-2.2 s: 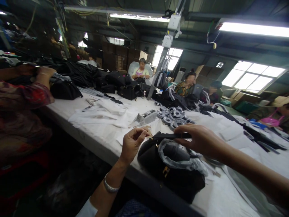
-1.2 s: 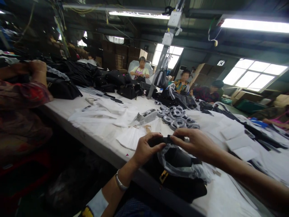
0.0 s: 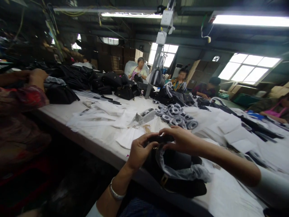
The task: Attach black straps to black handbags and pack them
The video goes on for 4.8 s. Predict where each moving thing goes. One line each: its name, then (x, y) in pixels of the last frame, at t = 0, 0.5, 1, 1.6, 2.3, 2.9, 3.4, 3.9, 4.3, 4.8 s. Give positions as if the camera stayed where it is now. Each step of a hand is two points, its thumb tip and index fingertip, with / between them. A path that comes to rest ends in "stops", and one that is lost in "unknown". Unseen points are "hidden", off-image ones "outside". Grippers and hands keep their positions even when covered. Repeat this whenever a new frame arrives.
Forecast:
black handbag with gold clasp: (177, 171) (175, 168) (182, 168) (185, 170) (197, 180) (183, 170) (196, 175) (201, 180) (183, 162) (181, 165)
plastic-wrapped black strap: (168, 169) (167, 151) (178, 147) (180, 147) (190, 139) (202, 120) (204, 125) (211, 127) (191, 122) (185, 140)
left hand: (158, 143)/(158, 134) (130, 139)/(124, 137) (152, 138)/(152, 128) (159, 134)/(160, 133) (166, 123)/(166, 129) (182, 140)/(178, 140) (179, 142)/(172, 129) (183, 155)/(183, 151) (155, 163)/(151, 153) (157, 168)/(156, 165)
right hand: (163, 146)/(159, 135) (178, 140)/(175, 138) (178, 131)/(167, 120) (186, 150)/(177, 144) (191, 145)/(177, 147) (201, 115)/(193, 120) (189, 150)/(181, 132) (216, 134)/(205, 121) (165, 171)/(161, 161) (162, 168)/(158, 163)

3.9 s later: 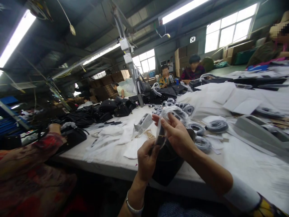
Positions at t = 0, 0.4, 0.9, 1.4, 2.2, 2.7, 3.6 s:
black handbag with gold clasp: (172, 157) (169, 149) (168, 152) (166, 153) (165, 153) (166, 151) (159, 155)
plastic-wrapped black strap: (167, 113) (162, 114) (165, 130) (163, 133) (164, 132) (164, 129) (169, 142)
left hand: (158, 143)/(160, 140) (147, 160)/(143, 153) (150, 163)/(150, 161) (148, 163)/(149, 160) (149, 162)/(149, 159) (149, 160)/(149, 156) (147, 163)/(155, 147)
right hand: (163, 118)/(159, 111) (154, 162)/(150, 156) (155, 162)/(153, 159) (153, 158)/(157, 161) (154, 160)/(157, 160) (155, 160)/(156, 157) (173, 136)/(162, 121)

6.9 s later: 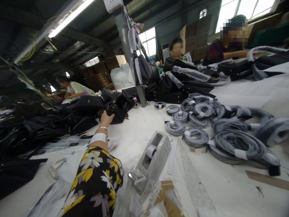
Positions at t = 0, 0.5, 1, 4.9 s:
black handbag with gold clasp: (116, 112) (112, 127) hidden (228, 201)

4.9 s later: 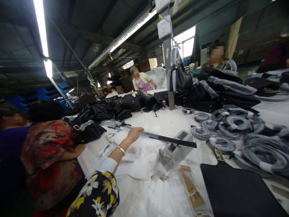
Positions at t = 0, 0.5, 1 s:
black handbag with gold clasp: (239, 196) outside hidden
plastic-wrapped black strap: (156, 136) (165, 138) (178, 82)
left hand: (143, 130)/(146, 130) (156, 129)/(155, 127) (181, 94)/(182, 113)

